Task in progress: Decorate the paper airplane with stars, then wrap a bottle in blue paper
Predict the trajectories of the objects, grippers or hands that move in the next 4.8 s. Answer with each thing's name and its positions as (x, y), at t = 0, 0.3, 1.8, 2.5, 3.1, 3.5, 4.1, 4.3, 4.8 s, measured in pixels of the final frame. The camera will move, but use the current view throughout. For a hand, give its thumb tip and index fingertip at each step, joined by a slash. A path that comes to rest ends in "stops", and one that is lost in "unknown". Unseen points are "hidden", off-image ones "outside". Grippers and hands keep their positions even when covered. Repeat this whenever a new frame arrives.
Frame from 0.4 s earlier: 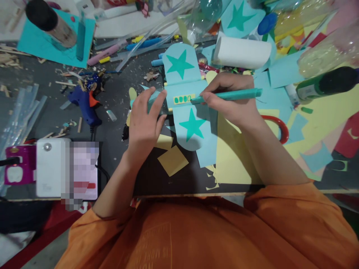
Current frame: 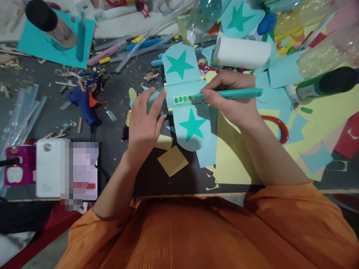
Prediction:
right hand: (196, 91)/(201, 103) (196, 94)/(201, 104) (195, 97)/(202, 105) (198, 91)/(208, 100) (197, 96)/(207, 104) (200, 90)/(211, 101) (197, 93)/(208, 100) (197, 94)/(207, 102) (204, 91)/(210, 102)

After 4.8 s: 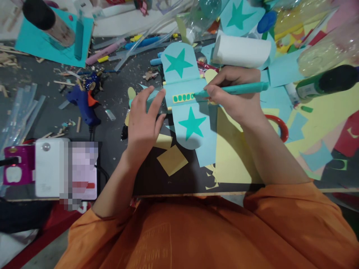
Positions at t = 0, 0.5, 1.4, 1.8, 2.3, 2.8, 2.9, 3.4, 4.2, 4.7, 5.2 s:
bottle airplane with blue star wings: (182, 94) (183, 94) (179, 108) (179, 93) (174, 94) (176, 90) (176, 89) (186, 94) (197, 100) (188, 79) (193, 80)
teal marker pen: (233, 90) (232, 91) (233, 83) (219, 117) (246, 104) (231, 140) (232, 136) (236, 149) (237, 87) (210, 89) (211, 90)
left hand: (169, 116)/(167, 93) (169, 116)/(167, 92) (150, 106)/(153, 105) (156, 116)/(151, 85) (172, 123)/(164, 100) (156, 106)/(143, 98) (153, 105)/(145, 101) (162, 103)/(159, 105) (175, 89)/(170, 96) (177, 120)/(171, 97) (182, 122)/(174, 95)
right hand: (203, 90)/(210, 101) (198, 92)/(208, 100) (212, 80)/(215, 79) (194, 117)/(204, 104) (218, 101)/(229, 91) (210, 136)/(220, 129) (210, 133)/(222, 126) (213, 144)/(220, 142) (213, 63)/(198, 78) (169, 86)/(190, 98) (173, 91)/(195, 102)

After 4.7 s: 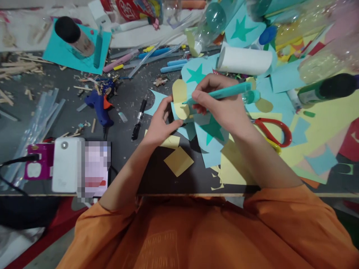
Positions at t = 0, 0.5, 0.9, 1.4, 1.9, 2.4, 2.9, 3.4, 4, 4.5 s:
bottle airplane with blue star wings: (196, 84) (201, 86) (202, 85) (202, 86) (203, 86) (201, 90) (201, 88) (203, 89) (203, 90) (202, 87)
teal marker pen: (219, 94) (219, 95) (216, 97) (219, 97) (224, 93) (235, 89) (218, 104) (214, 109) (209, 117) (211, 104)
left hand: (185, 122)/(179, 101) (189, 124)/(182, 99) (191, 124)/(181, 97) (191, 123)/(182, 99) (190, 124)/(181, 98) (187, 121)/(175, 95) stops
right hand: (183, 91)/(200, 102) (184, 96)/(204, 105) (180, 99)/(200, 107) (183, 98)/(205, 107) (188, 93)/(209, 105) (205, 82)/(212, 95) (192, 100)/(197, 109) (189, 108)/(195, 115) (186, 115)/(189, 122) (190, 103)/(188, 105)

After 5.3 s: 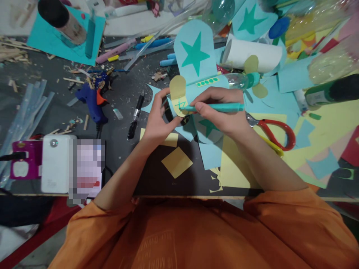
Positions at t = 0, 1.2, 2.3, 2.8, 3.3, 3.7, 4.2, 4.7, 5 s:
teal marker pen: (215, 108) (218, 103) (212, 107) (222, 105) (227, 98) (221, 101) (223, 100) stops
right hand: (191, 104)/(193, 114) (196, 98)/(196, 108) (190, 106)/(189, 113) (200, 103)/(202, 114) (196, 92)/(203, 104) (196, 95)/(200, 107) (195, 95)/(202, 106) (197, 95)/(204, 105) (198, 95)/(203, 108)

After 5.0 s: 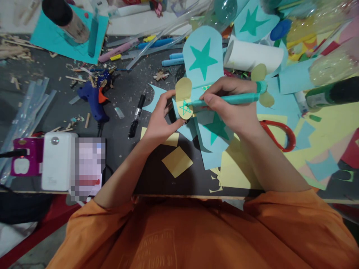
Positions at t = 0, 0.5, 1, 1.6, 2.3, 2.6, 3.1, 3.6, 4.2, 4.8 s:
teal marker pen: (225, 100) (223, 100) (225, 99) (223, 100) (222, 100) (223, 100) (218, 106) (221, 104) (230, 98) (227, 100)
right hand: (199, 95)/(205, 108) (198, 96)/(203, 107) (199, 94)/(203, 105) (198, 95)/(203, 105) (196, 94)/(202, 103) (199, 92)/(201, 103) (194, 100)/(199, 112) (193, 101)/(201, 111) (204, 94)/(208, 105) (199, 96)/(207, 106)

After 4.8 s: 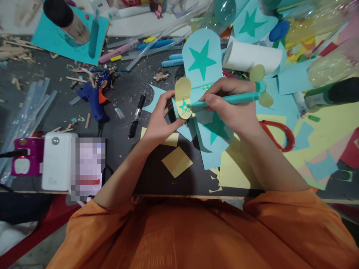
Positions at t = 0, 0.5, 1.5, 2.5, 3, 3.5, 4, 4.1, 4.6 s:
teal marker pen: (226, 100) (225, 101) (222, 102) (224, 102) (224, 101) (225, 101) (224, 102) (222, 105) (219, 107)
right hand: (199, 97)/(206, 106) (198, 96)/(205, 107) (196, 99)/(201, 109) (198, 100)/(202, 110) (198, 97)/(204, 107) (197, 97)/(204, 107) (197, 98)/(202, 109) (196, 101)/(201, 111) (195, 106)/(200, 115)

